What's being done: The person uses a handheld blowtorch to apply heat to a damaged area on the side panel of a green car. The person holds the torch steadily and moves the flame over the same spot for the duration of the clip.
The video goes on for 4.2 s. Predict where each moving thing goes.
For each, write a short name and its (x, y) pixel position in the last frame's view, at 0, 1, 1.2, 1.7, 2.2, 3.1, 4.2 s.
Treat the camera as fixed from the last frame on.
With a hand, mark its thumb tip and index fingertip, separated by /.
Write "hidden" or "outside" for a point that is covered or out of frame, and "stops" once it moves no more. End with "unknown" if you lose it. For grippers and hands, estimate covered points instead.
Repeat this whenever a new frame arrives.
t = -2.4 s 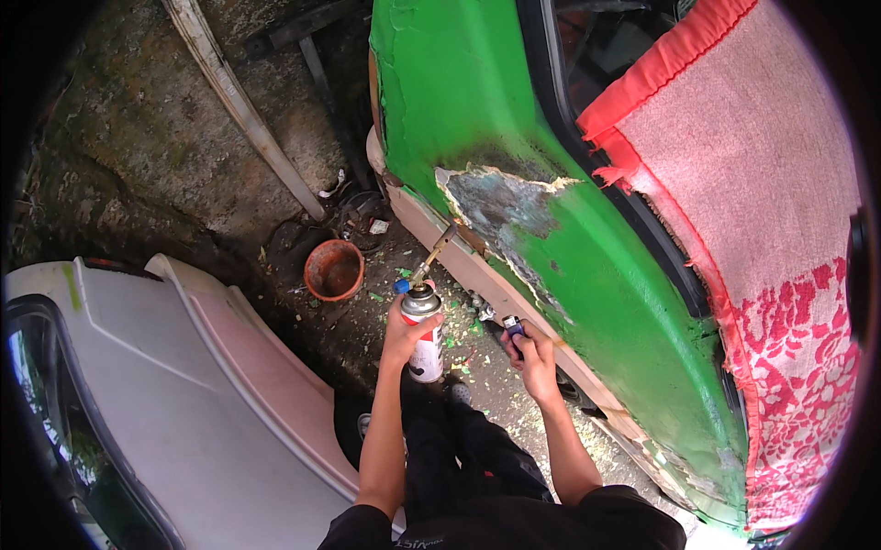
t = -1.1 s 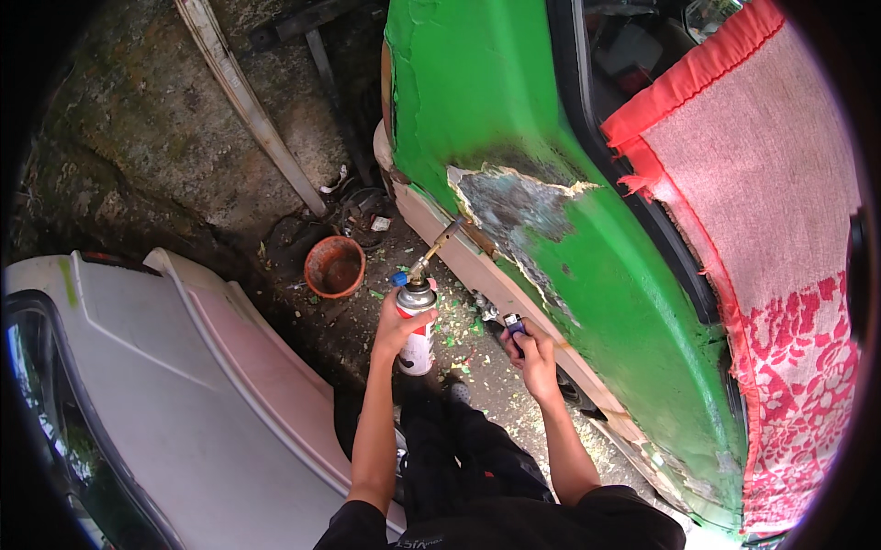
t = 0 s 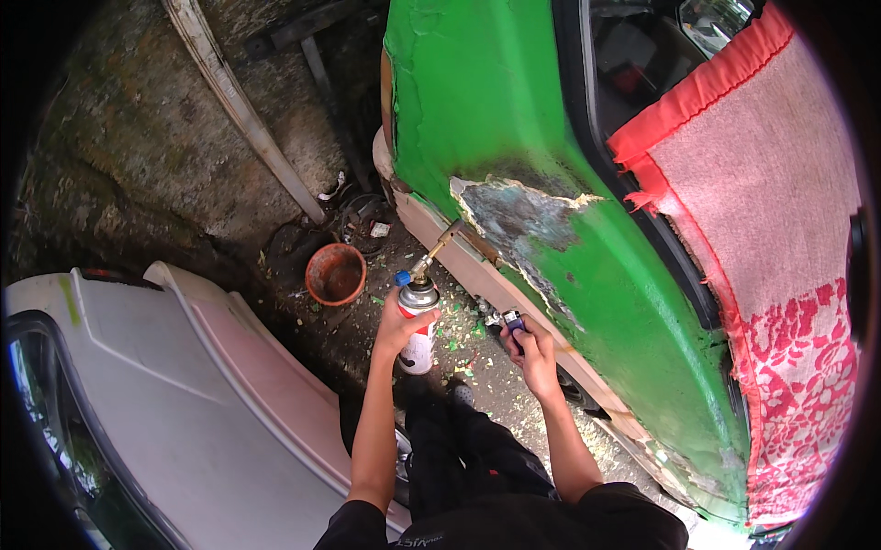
gas canister blowtorch: (418, 304) (417, 303) (415, 302) (416, 307) (408, 297) (397, 287) (401, 283)
left hand: (438, 314)/(427, 290) (437, 313)/(426, 289) (438, 312)/(425, 287) (436, 317)/(422, 290) (428, 310)/(415, 280) (418, 301)/(407, 273) (420, 293)/(410, 269)

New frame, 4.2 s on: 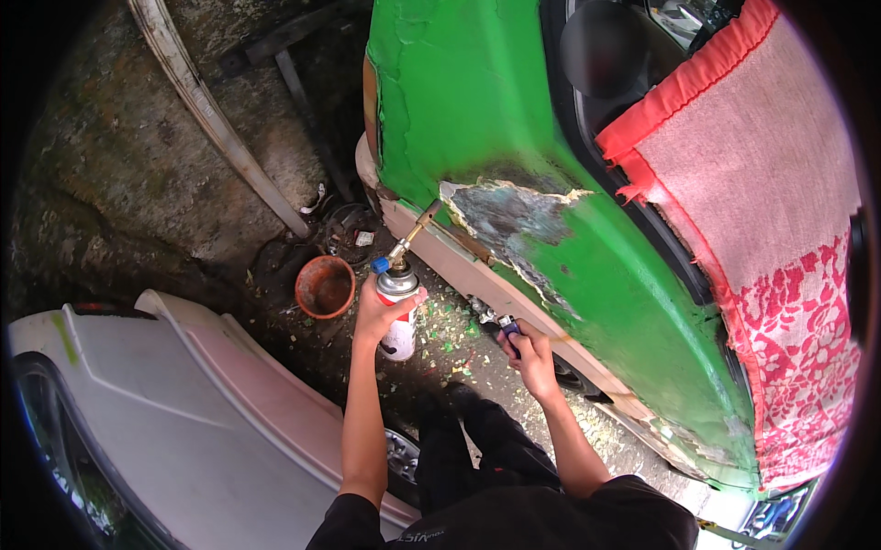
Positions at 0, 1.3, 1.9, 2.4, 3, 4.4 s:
left hand: (418, 298)/(405, 276) (410, 314)/(393, 287) (409, 314)/(390, 286) (416, 317)/(397, 291) (422, 314)/(404, 288) (425, 314)/(410, 288)

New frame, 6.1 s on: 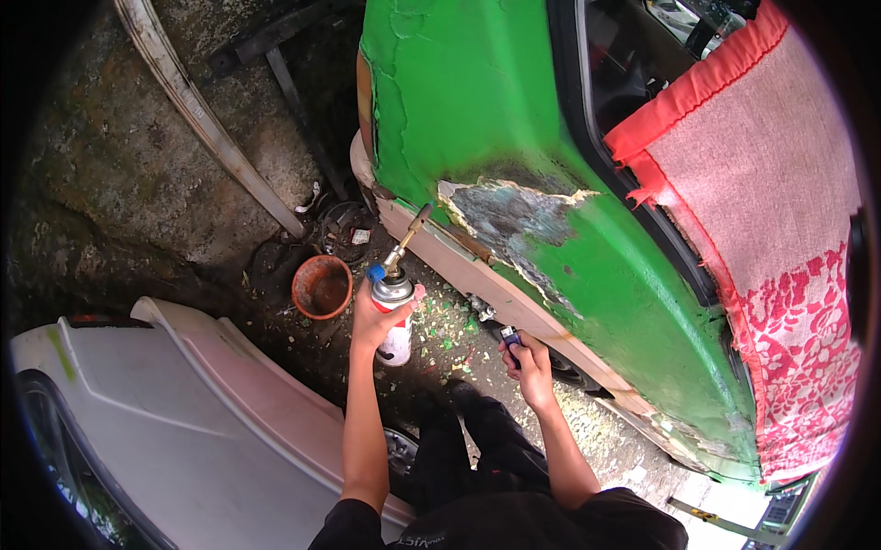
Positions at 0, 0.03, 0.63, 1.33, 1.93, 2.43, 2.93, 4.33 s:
gas canister blowtorch: (392, 296) (393, 296) (392, 298) (413, 321) (421, 321) (419, 317) (420, 316) (417, 328)
left hand: (414, 304)/(397, 278) (415, 305)/(398, 279) (415, 307)/(397, 282) (431, 330)/(418, 310) (440, 333)/(424, 305) (440, 328)/(426, 303) (439, 325)/(426, 306) (425, 337)/(430, 324)

